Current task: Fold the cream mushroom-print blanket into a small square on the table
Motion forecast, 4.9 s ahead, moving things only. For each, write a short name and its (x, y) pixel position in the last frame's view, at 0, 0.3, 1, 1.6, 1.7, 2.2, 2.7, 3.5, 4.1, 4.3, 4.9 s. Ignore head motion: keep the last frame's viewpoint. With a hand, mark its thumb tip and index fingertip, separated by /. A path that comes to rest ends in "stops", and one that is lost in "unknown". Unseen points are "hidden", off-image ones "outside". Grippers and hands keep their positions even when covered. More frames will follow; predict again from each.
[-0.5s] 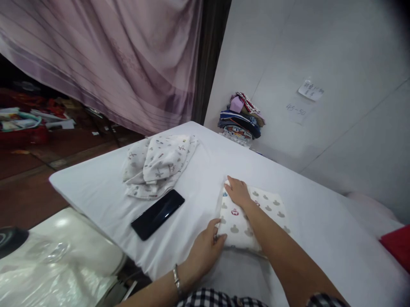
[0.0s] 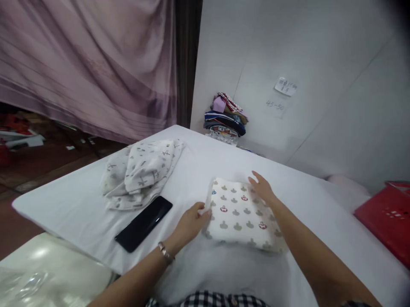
cream mushroom-print blanket: (243, 213) (243, 213) (244, 205) (237, 180) (238, 181) (245, 195) (245, 198) (248, 199) (247, 196) stops
left hand: (210, 211)/(206, 208) (219, 191)/(210, 189) (228, 178)/(224, 179) (255, 204)/(253, 187) (253, 221)/(256, 198) (234, 232)/(243, 219) (233, 231)/(228, 208) (230, 230)/(227, 210) (236, 225)/(235, 211) (236, 223)/(236, 213) (234, 222)/(235, 212)
right hand: (249, 179)/(251, 172) (267, 196)/(271, 195) (268, 192)/(262, 193) (262, 186)/(262, 186) (261, 186)/(261, 186) (271, 215)/(270, 212) (277, 232)/(272, 221) (252, 226)/(246, 216) (254, 222)/(248, 214) (254, 221)/(249, 213) (251, 232)/(245, 224)

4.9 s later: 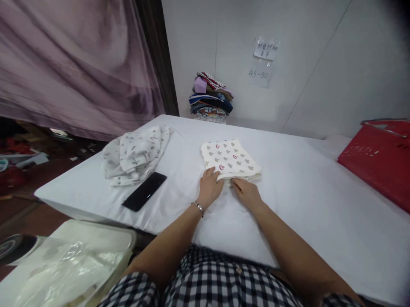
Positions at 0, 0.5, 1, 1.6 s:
left hand: (220, 181)/(221, 174) (217, 184)/(220, 173) (227, 184)/(229, 173) (226, 185)/(229, 177)
right hand: (235, 186)/(230, 182) (232, 183)/(228, 183) (234, 185)/(233, 185) (257, 181)/(252, 178)

